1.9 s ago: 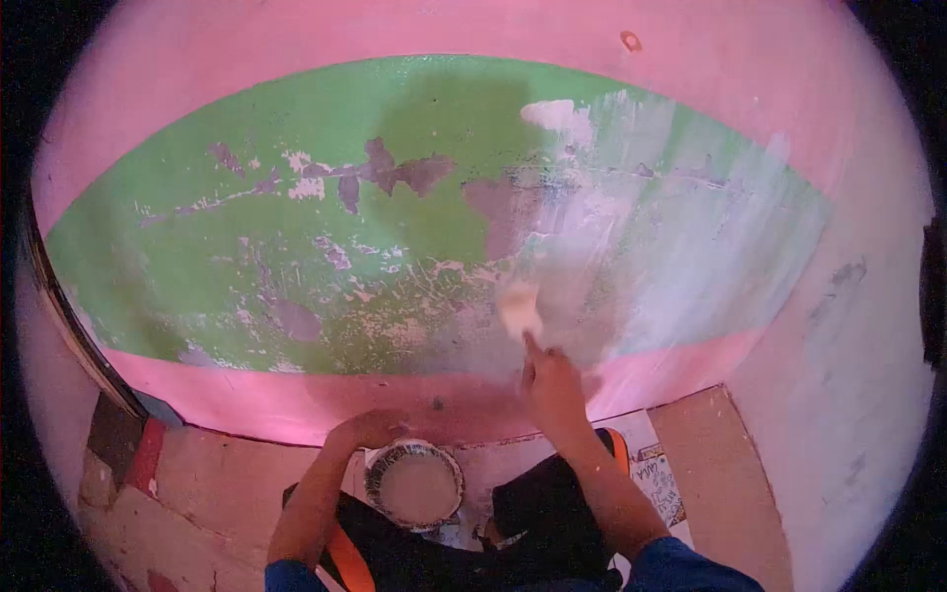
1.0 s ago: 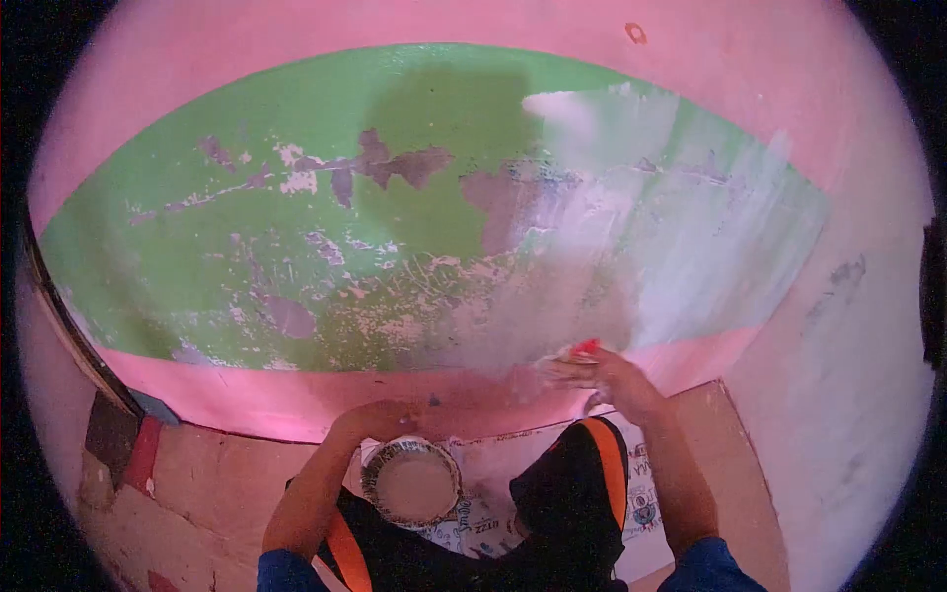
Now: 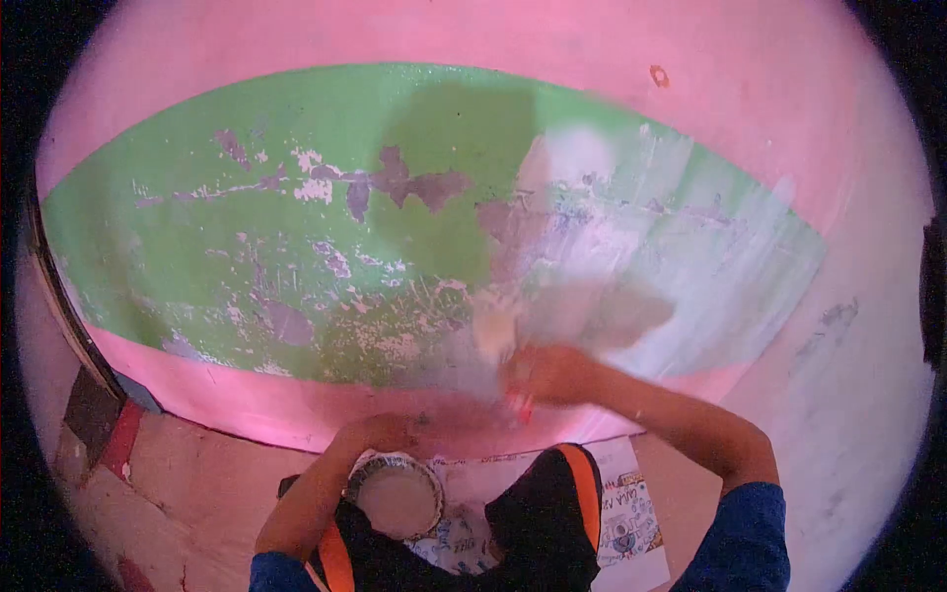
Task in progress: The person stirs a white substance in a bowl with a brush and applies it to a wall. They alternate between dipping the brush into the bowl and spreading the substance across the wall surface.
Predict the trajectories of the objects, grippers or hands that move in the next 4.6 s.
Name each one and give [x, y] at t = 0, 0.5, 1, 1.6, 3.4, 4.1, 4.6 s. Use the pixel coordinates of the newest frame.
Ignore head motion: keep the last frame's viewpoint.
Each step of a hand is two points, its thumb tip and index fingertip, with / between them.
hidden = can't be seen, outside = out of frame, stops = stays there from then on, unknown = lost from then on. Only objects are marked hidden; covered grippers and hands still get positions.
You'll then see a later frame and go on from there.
paintbrush with red-tipped handle: [507, 363] [494, 337] [491, 285] [456, 356] [589, 356] [603, 404] [636, 288]
left hand: [419, 453]/[420, 439] [419, 448]/[422, 438] [413, 446]/[416, 438] [406, 438]/[406, 433] [437, 434]/[434, 430] [440, 438]/[438, 432] [435, 429]/[440, 422]
right hand: [524, 385]/[507, 378] [508, 355]/[497, 345] [502, 306]/[486, 295] [467, 370]/[456, 358] [595, 376]/[590, 367] [611, 394]/[608, 383] [639, 317]/[641, 297]

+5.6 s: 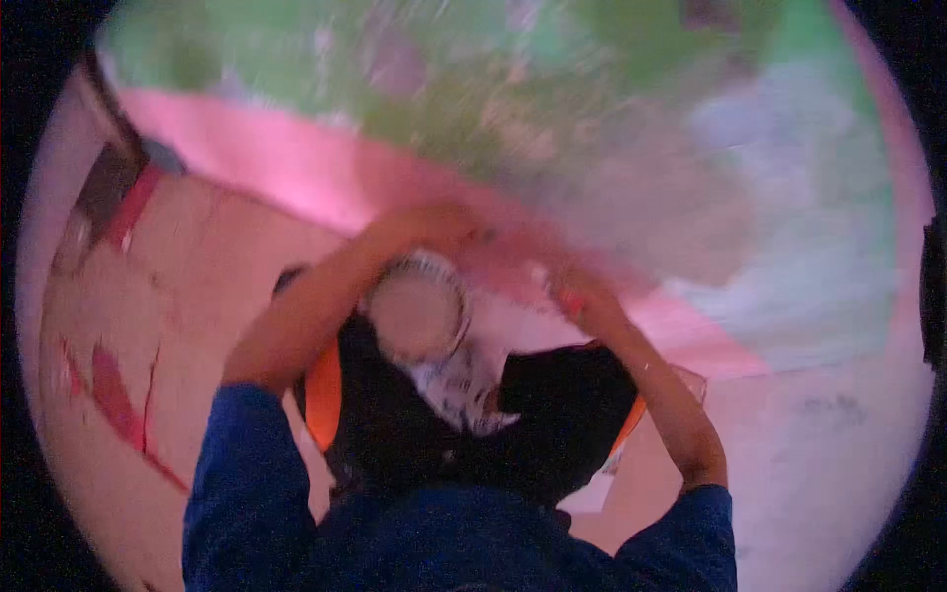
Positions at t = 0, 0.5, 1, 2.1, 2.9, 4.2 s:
paintbrush with red-tipped handle: [553, 287] [428, 312] [474, 303] [880, 98] [598, 217] [883, 107]
left hand: [471, 251]/[467, 245] [433, 236]/[428, 232] [438, 241]/[432, 233] [459, 245]/[453, 238] [462, 241]/[460, 238] [453, 245]/[448, 242]
right hand: [554, 298]/[551, 291] [423, 315]/[430, 312] [479, 304]/[478, 303] [858, 106]/[865, 92] [618, 201]/[615, 195] [869, 120]/[876, 112]

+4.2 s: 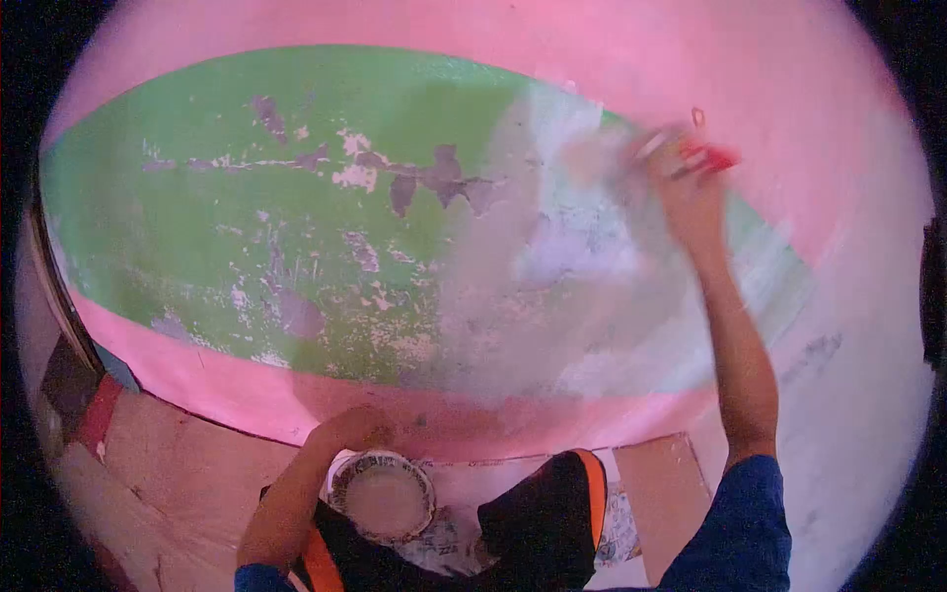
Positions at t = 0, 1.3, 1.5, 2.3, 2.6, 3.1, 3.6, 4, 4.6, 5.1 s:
paintbrush with red-tipped handle: [651, 154] [395, 487] [406, 477] [557, 424] [640, 358] [495, 231] [417, 273] [535, 67] [508, 118] [442, 42]
left hand: [389, 438]/[385, 436] [368, 424]/[360, 422] [376, 423]/[369, 416] [397, 424]/[392, 420] [418, 425]/[416, 421] [398, 419]/[394, 413] [380, 428]/[374, 422] [378, 429]/[374, 427] [378, 427]/[376, 423] [371, 428]/[365, 428]
right hand: [641, 183]/[647, 166] [392, 495]/[396, 490] [406, 481]/[409, 477] [566, 421]/[560, 421] [655, 358]/[652, 355] [493, 237]/[498, 225] [430, 304]/[424, 295] [517, 102]/[513, 91] [484, 169]/[487, 166] [419, 104]/[414, 96]

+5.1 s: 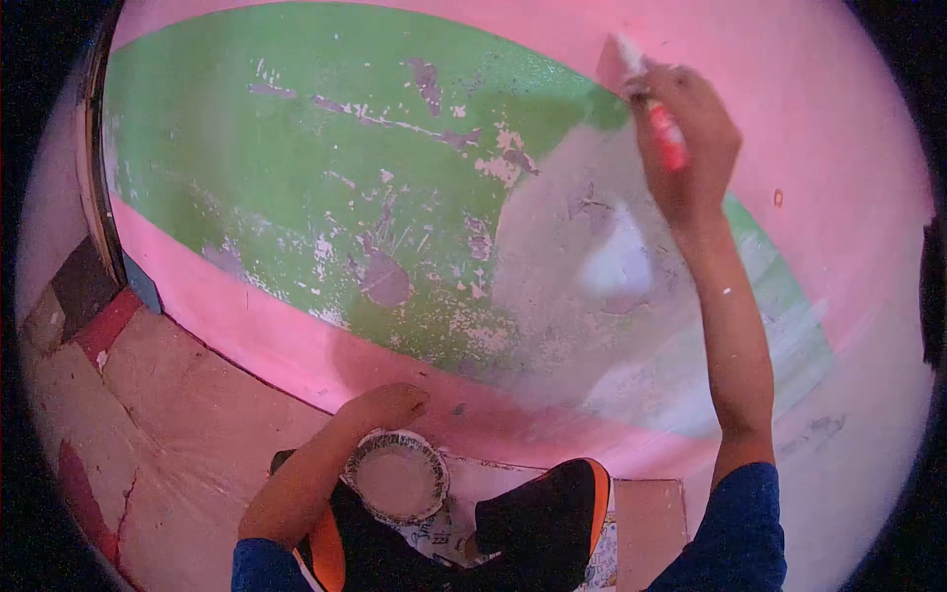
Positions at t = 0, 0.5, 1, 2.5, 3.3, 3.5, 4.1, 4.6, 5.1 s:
paintbrush with red-tipped handle: [648, 98] [601, 116] [558, 155] [475, 445] [440, 479] [435, 480] [419, 484] [446, 473] [493, 464]
left hand: [425, 410]/[416, 409] [415, 417]/[412, 412] [408, 421]/[405, 418] [374, 415]/[365, 406] [373, 404]/[375, 399] [376, 410]/[379, 402] [392, 402]/[383, 401] [398, 402]/[395, 398] [424, 401]/[418, 400]
right hand: [613, 139]/[612, 132] [575, 152]/[574, 152] [553, 179]/[547, 172] [470, 443]/[479, 435] [432, 476]/[440, 477] [429, 481]/[435, 481] [413, 488]/[421, 487] [448, 471]/[447, 471] [502, 458]/[497, 459]

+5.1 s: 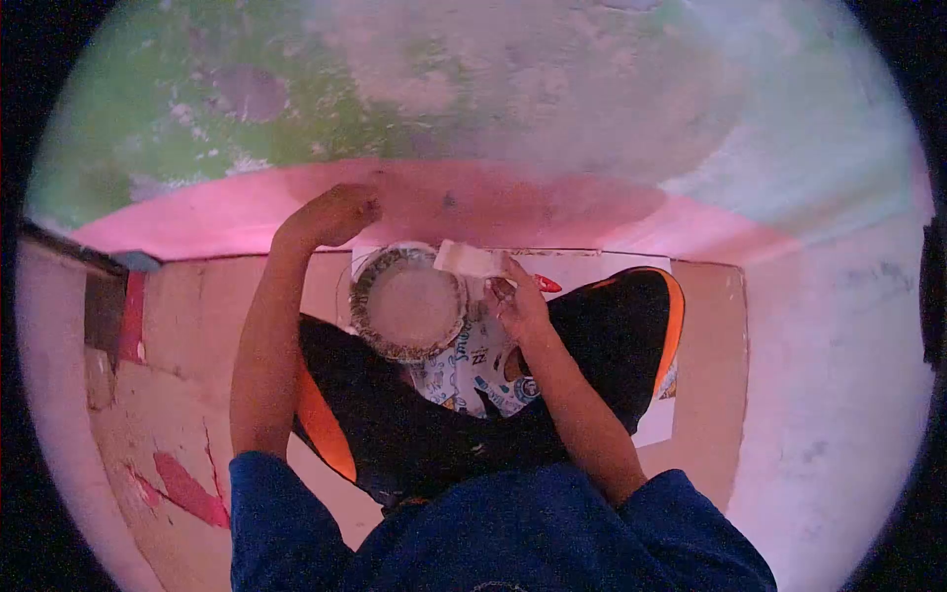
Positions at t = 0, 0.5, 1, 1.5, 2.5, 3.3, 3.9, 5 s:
paintbrush with red-tipped handle: [497, 268] [747, 268] [634, 296] [627, 268] [627, 273] [674, 254] [643, 247] [736, 227]
left hand: [374, 210]/[371, 210] [451, 249]/[442, 247] [552, 264]/[546, 261] [543, 270]/[537, 269] [538, 267]/[530, 268] [528, 265]/[520, 264] [525, 269]/[519, 272] [465, 275]/[456, 271]
right hand: [506, 259]/[503, 260] [755, 277]/[755, 273] [635, 294]/[635, 293] [628, 266]/[628, 266] [629, 267]/[627, 268] [667, 253]/[661, 249] [647, 251]/[645, 252] [747, 265]/[742, 241]

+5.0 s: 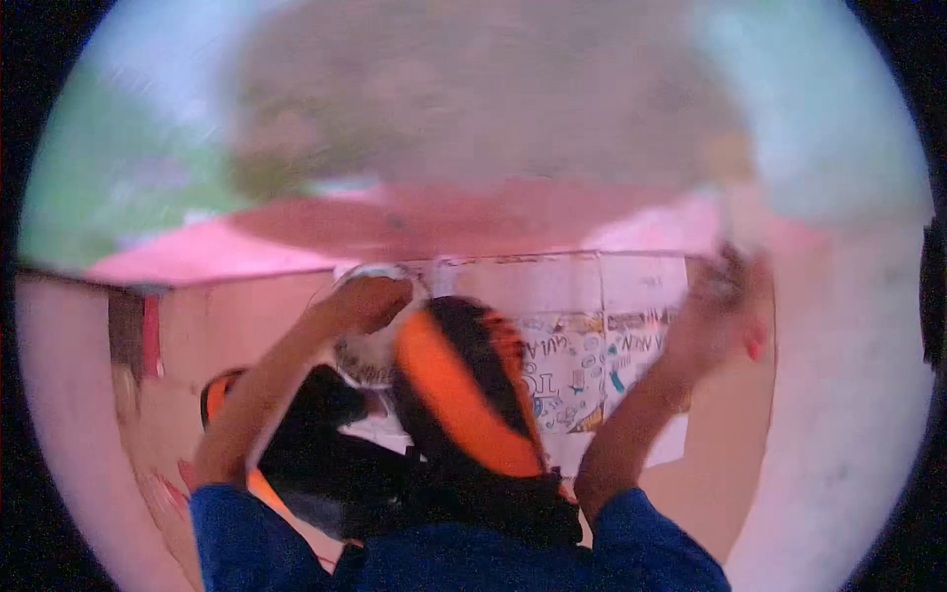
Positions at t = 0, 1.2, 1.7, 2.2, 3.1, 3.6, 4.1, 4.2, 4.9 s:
paintbrush with red-tipped handle: [741, 240] [374, 340] [417, 316] [719, 334] [568, 270] [590, 290] [572, 268] [581, 269] [544, 285]
left hand: [406, 308]/[400, 302] [275, 275]/[279, 272] [316, 250]/[316, 244] [357, 316]/[359, 306] [478, 284]/[469, 285] [468, 286]/[460, 289] [478, 288]/[469, 290] [478, 287]/[469, 289] [465, 281]/[452, 287]
right hand: [756, 296]/[749, 260] [376, 354]/[374, 344] [417, 329]/[416, 325] [735, 343]/[730, 317] [570, 268]/[570, 265] [587, 284]/[588, 279] [572, 262]/[573, 261] [581, 266]/[583, 262] [547, 275]/[546, 273]

